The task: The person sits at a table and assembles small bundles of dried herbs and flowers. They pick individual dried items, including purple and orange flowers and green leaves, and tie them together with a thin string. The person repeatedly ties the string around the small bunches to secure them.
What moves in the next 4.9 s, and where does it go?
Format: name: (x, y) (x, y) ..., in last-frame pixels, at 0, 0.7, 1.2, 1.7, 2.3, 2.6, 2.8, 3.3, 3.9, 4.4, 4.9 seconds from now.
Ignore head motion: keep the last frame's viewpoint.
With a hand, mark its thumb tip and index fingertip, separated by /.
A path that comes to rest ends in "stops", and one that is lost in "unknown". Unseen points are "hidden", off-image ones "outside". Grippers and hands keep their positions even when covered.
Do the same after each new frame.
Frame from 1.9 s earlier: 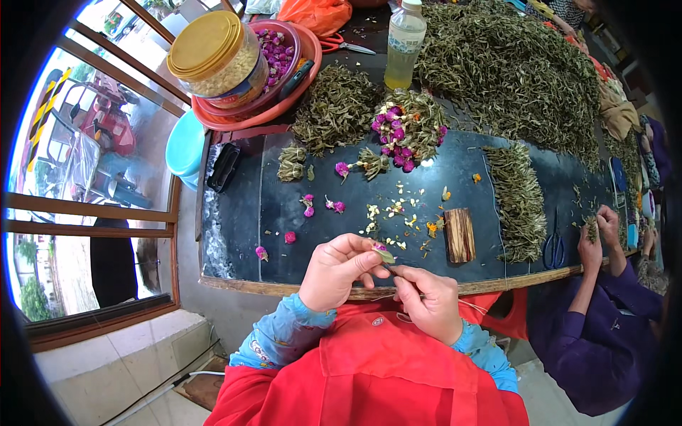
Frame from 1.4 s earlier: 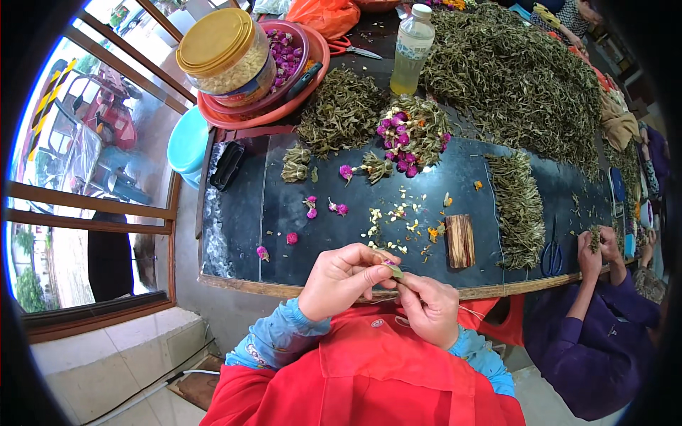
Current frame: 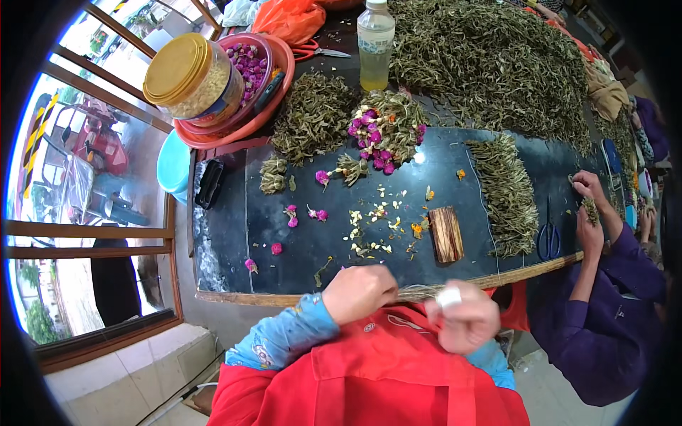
needle with white thread: (418, 296) (406, 258) (392, 268) (392, 267) (401, 279) (418, 297) (414, 294) (402, 276) (403, 271) (391, 270) (394, 275)
small white dried bud: hidden (399, 230) (380, 251) (383, 255) hidden hidden hidden hidden hidden hidden hidden
small white dried bud: hidden hidden hidden hidden hidden hidden hidden hidden (397, 236) (380, 254) (389, 266)
left hand: (391, 299)/(390, 292) (389, 231)/(395, 226) (372, 251)/(378, 244) (377, 256)/(383, 252) (399, 275)/(403, 269) (402, 245)/(403, 241) (399, 193)/(404, 190) (410, 194)/(404, 190) (394, 236)/(397, 231) (374, 256)/(378, 250) (385, 268)/(389, 263)
right hand: (431, 307)/(441, 311) (416, 265)/(410, 257) (398, 278)/(395, 266) (400, 280)/(397, 270) (410, 270)/(414, 261) (427, 306)/(427, 300) (424, 296)/(420, 287) (412, 280)/(405, 268) (413, 271)/(409, 259) (401, 279)/(397, 269) (399, 282)/(396, 272)

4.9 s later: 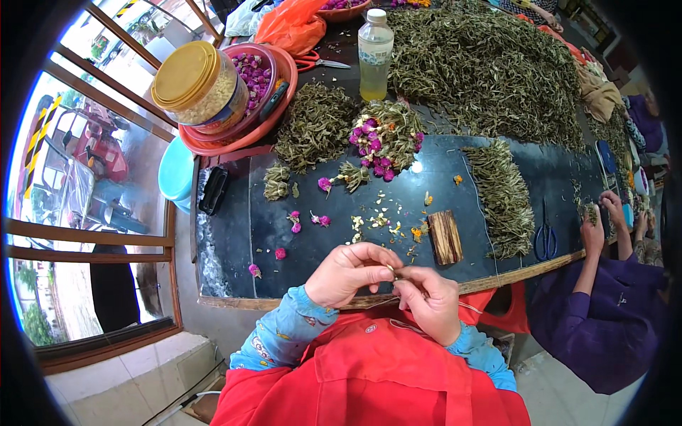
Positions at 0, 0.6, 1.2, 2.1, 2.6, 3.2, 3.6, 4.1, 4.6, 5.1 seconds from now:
small tea leaf bundle with flowers: (352, 176) (352, 176) (352, 176) (352, 176) (352, 176) (352, 176) (352, 176) (365, 204) (380, 236) (382, 251)
needle with white thread: (395, 277) (409, 291) (400, 282) (399, 273) (394, 272) (395, 271) (402, 289) (402, 285) (399, 286) (395, 287)
purple dried flower with green leaf: hidden (395, 285) (388, 289) (389, 288) (389, 289) (389, 288) (394, 280) (399, 269) (399, 272) (389, 270)
left hand: (386, 270)/(390, 265) (383, 251)/(382, 244) (363, 245)/(359, 241) (387, 253)/(390, 247) (378, 255)/(382, 252) (387, 265)/(389, 260) (404, 280)/(407, 272) (370, 188)/(373, 173) (369, 231)/(379, 211) (376, 264)/(385, 237)
right hand: (400, 284)/(397, 274) (428, 297)/(426, 288) (410, 280)/(405, 274) (407, 280)/(404, 269) (403, 284)/(400, 273) (400, 283)/(397, 271) (410, 274)/(416, 263) (420, 291)/(419, 283) (410, 273)/(407, 264) (401, 277)/(399, 267)

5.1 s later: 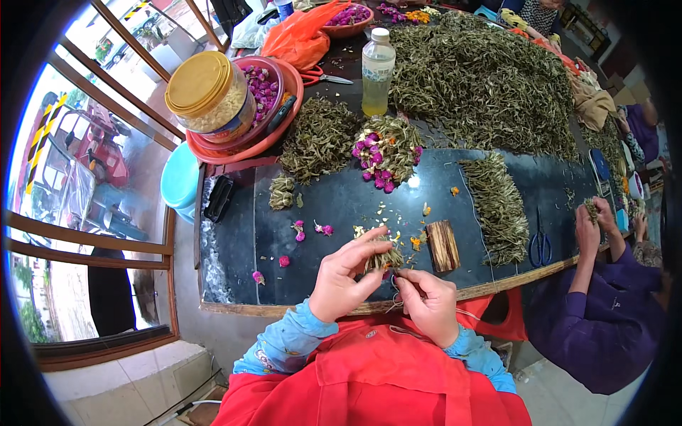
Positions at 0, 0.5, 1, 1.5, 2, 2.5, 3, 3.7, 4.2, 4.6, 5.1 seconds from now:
small tea leaf bundle with flowers: (384, 257) (394, 268) (394, 269) (371, 267) (346, 266) (316, 286) (371, 291) (371, 290) (310, 250) (289, 241) (433, 289)
needle with white thread: (395, 293) (397, 297) (395, 304) (378, 240) (364, 228) (421, 260) (393, 287) (403, 295) (418, 263) (414, 277) (447, 289)
left hand: (377, 270)/(386, 245) (383, 277)/(399, 259) (369, 268)/(387, 241) (359, 257)/(380, 228) (336, 252)/(361, 256) (322, 280)/(328, 285) (378, 292)/(375, 290) (373, 295)/(371, 293) (315, 241)/(319, 251) (289, 232)/(294, 241) (434, 295)/(440, 284)
right hand: (401, 282)/(400, 273) (397, 278)/(398, 277) (394, 281)/(392, 277) (380, 243)/(380, 235) (382, 191)/(378, 192) (560, 219)/(560, 205) (403, 286)/(399, 283) (441, 292)/(436, 278) (519, 294)/(518, 292) (525, 320)/(521, 321) (460, 283)/(454, 270)

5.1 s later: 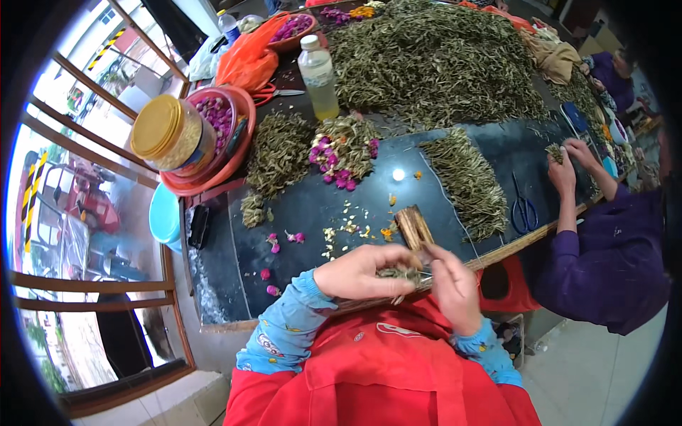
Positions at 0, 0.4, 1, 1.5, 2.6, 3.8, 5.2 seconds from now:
small tea leaf bundle with flowers: (401, 277) (395, 224) (372, 171) stops
needle with white thread: (424, 275) (413, 267) (410, 268) (403, 261) (355, 274) (362, 288) (375, 274)
left hand: (406, 283)/(413, 271) (407, 225)/(399, 217) (381, 185)/(378, 173) (360, 244)/(356, 241) (343, 286)/(341, 270) (351, 297)/(354, 285) (348, 249)/(343, 247)
right hand: (436, 266)/(428, 254) (425, 217)/(427, 218) (428, 221)/(430, 224) (415, 239)/(417, 239) (358, 277)/(360, 277) (366, 289)/(367, 286) (401, 271)/(389, 257)

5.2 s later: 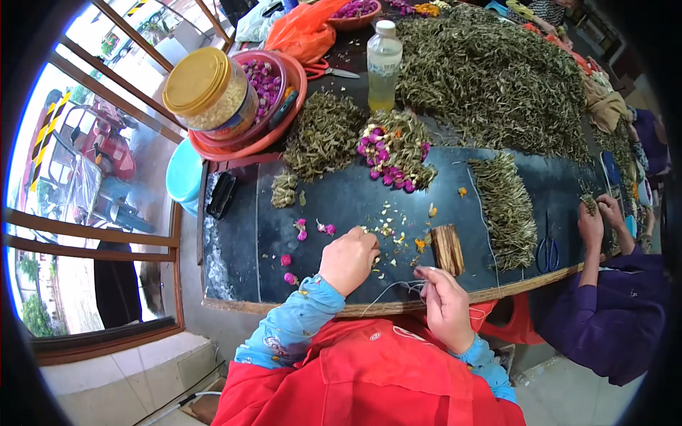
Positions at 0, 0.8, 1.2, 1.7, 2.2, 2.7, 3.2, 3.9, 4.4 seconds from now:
needle with white thread: (403, 284) (396, 292) (386, 290) (372, 301) (378, 294) (383, 290) (388, 292) (410, 291) (403, 293)
purple dried flower: (302, 235) (302, 235) (302, 235) (349, 257) (372, 271) (379, 277) (385, 287) (400, 300) (411, 310)
left hand: (377, 251)/(372, 248) (365, 274)/(367, 266) (300, 234)/(290, 229) (345, 262)/(347, 249) (364, 271)/(369, 260) (375, 281)/(376, 274) (380, 291)/(384, 286) (387, 308)/(391, 299) (356, 264)/(354, 260)
right hand: (428, 287)/(421, 271) (405, 314)/(396, 314) (408, 291)/(401, 289) (385, 294)/(376, 289) (391, 292)/(382, 282) (393, 294)/(384, 284) (389, 296)/(382, 291) (430, 315)/(434, 313) (447, 313)/(446, 306)

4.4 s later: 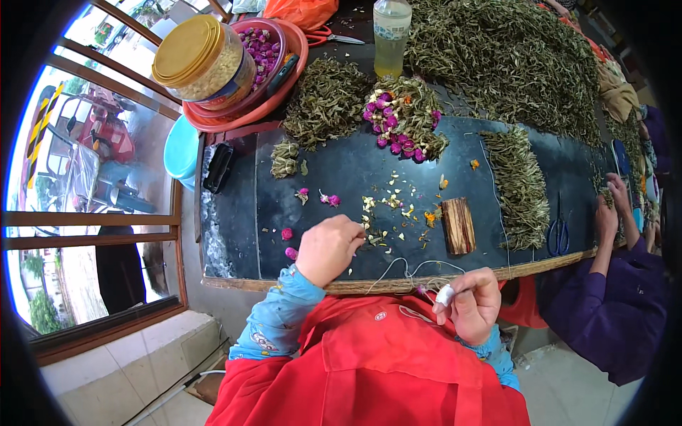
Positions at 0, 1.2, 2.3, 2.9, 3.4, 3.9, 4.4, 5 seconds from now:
needle with white thread: (413, 271) (388, 269) (411, 271) (403, 264) (388, 265) (389, 267) (411, 272) (419, 268)
purple dried flower: (422, 290) hidden (403, 296) hidden hidden hidden hidden (420, 283)
left hand: (362, 237)/(360, 233) (373, 246)/(378, 244) (378, 251)/(375, 245) (362, 221)/(360, 212) (371, 242)/(377, 238) (378, 251)/(384, 248) (400, 278)/(403, 273) (395, 194)/(390, 189)
right hand: (460, 294)/(458, 286) (400, 272)/(396, 262) (450, 287)/(450, 279) (423, 266)/(422, 258) (399, 270)/(397, 258) (398, 272)/(396, 260) (422, 287)/(426, 281) (443, 279)/(441, 269)

